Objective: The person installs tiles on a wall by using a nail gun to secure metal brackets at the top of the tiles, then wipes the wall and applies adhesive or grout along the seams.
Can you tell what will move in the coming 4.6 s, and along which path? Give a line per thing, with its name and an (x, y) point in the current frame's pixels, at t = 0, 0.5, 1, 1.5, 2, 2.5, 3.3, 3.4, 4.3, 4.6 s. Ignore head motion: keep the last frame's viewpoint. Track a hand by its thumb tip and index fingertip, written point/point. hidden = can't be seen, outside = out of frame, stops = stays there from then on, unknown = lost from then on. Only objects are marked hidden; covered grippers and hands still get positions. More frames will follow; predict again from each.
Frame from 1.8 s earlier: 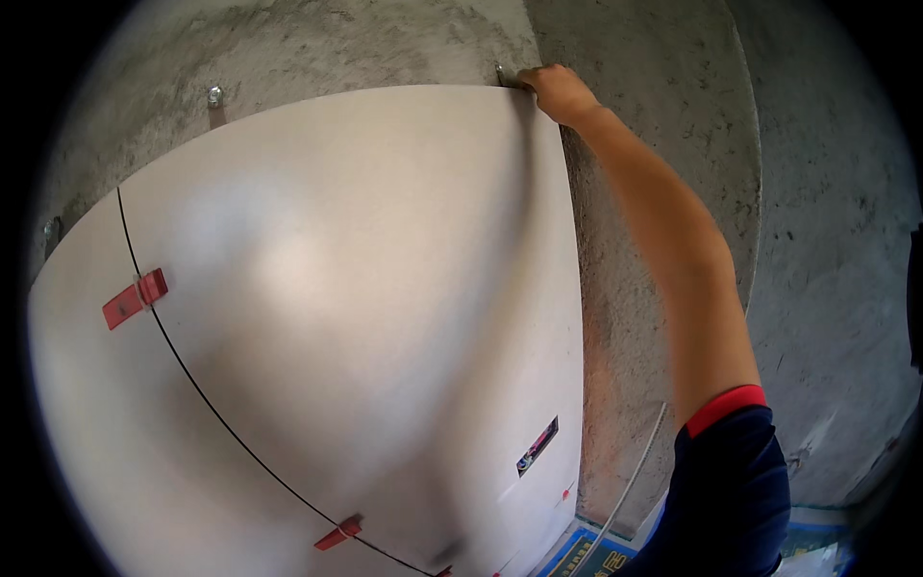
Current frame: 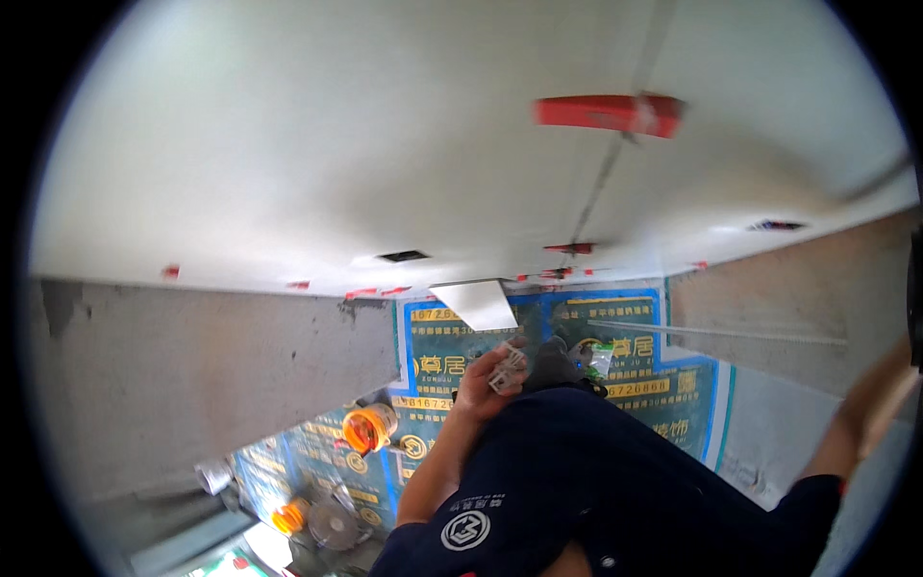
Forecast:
bunch of clear plastic tile leveling clips: (506, 369) (439, 392) (358, 434) (346, 445) (357, 426) hidden hidden hidden hidden hidden
clear plastic tile leveling clip: hidden (571, 301) (574, 301) (565, 273) (565, 291) hidden hidden hidden hidden hidden
left hand: (493, 348)/(515, 339) (431, 374)/(454, 366) (344, 419)/(359, 410) (336, 429)/(351, 421) (347, 411)/(364, 405) (428, 343)/(441, 330) (515, 280)/(530, 268) (519, 275)/(537, 262) stops

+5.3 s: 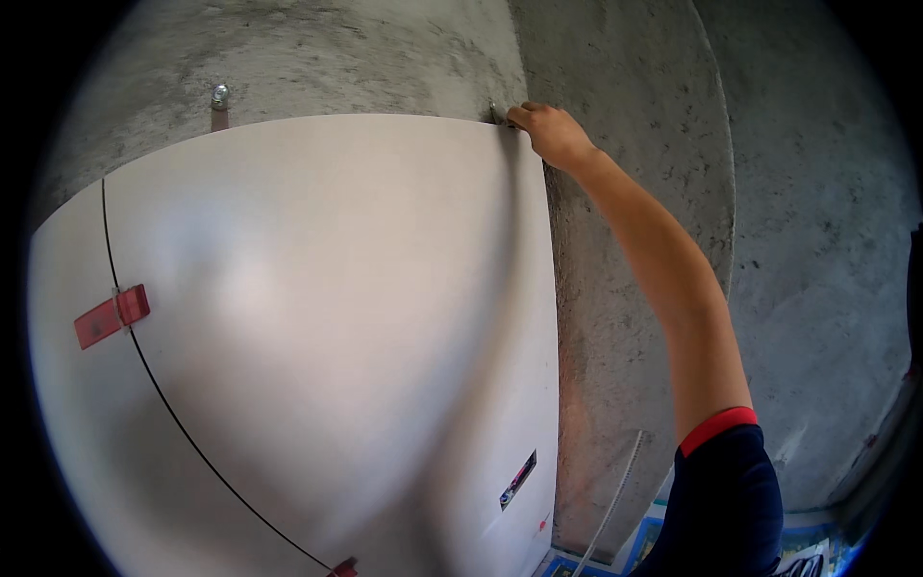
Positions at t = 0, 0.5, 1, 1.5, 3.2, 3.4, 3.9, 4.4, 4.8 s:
right hand: (530, 124)/(515, 117) (521, 118)/(519, 117) (527, 129)/(521, 128) (521, 123)/(504, 117) (522, 130)/(510, 105) (572, 139)/(573, 104) outside outside outside

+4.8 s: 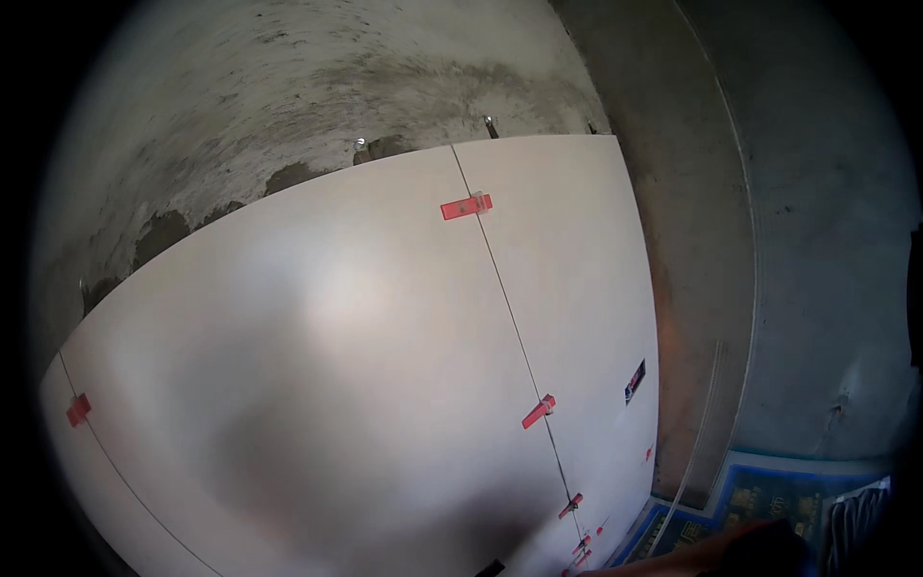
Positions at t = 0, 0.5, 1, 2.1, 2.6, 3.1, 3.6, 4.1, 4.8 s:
clear plastic tile leveling clip: hidden hidden (568, 276) (486, 129) (505, 131) stops
clear plastic tile leveling clip: hidden hidden hidden hidden hidden hidden (443, 204) (400, 145) (397, 148)
right hand: outside outside (564, 281)/(562, 277) (503, 142)/(480, 129) (521, 146)/(507, 122) outside (472, 211)/(467, 203) (411, 143)/(408, 139) (403, 149)/(398, 140)

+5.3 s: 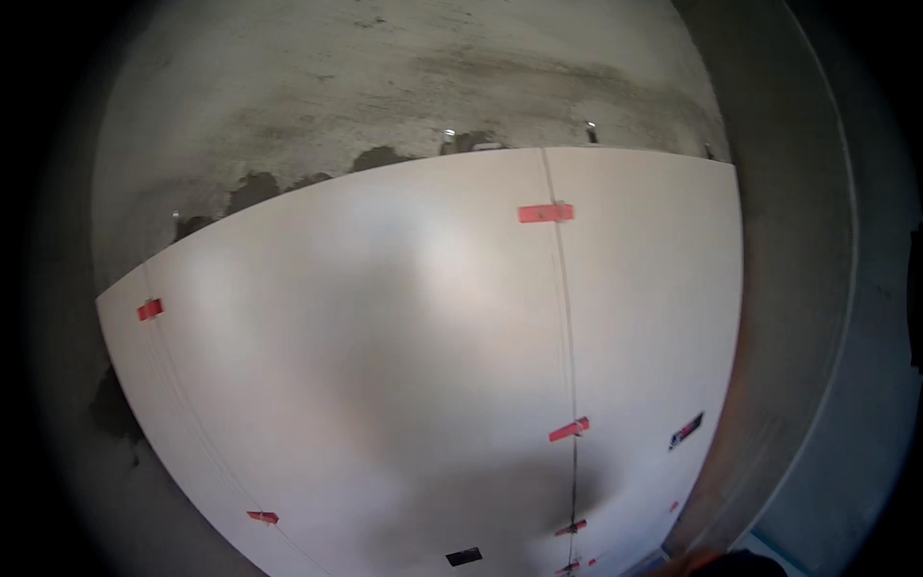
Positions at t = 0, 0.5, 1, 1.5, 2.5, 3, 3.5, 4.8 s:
clear plastic tile leveling clip: hidden hidden hidden (317, 507) (197, 222) (211, 217) (171, 247) (171, 247)
right hand: outside outside outside (320, 519)/(322, 516) (206, 224)/(212, 220) (219, 223)/(223, 213) outside outside

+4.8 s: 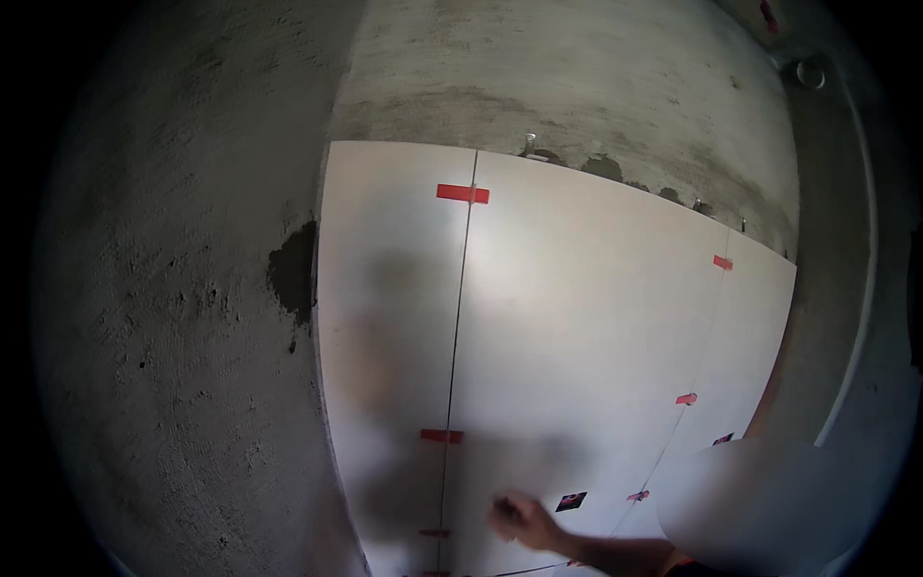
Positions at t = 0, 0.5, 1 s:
clear plastic tile leveling clip: (498, 508) (456, 132) (435, 136)
right hand: (490, 520)/(488, 513) (460, 140)/(471, 136) (441, 142)/(446, 140)

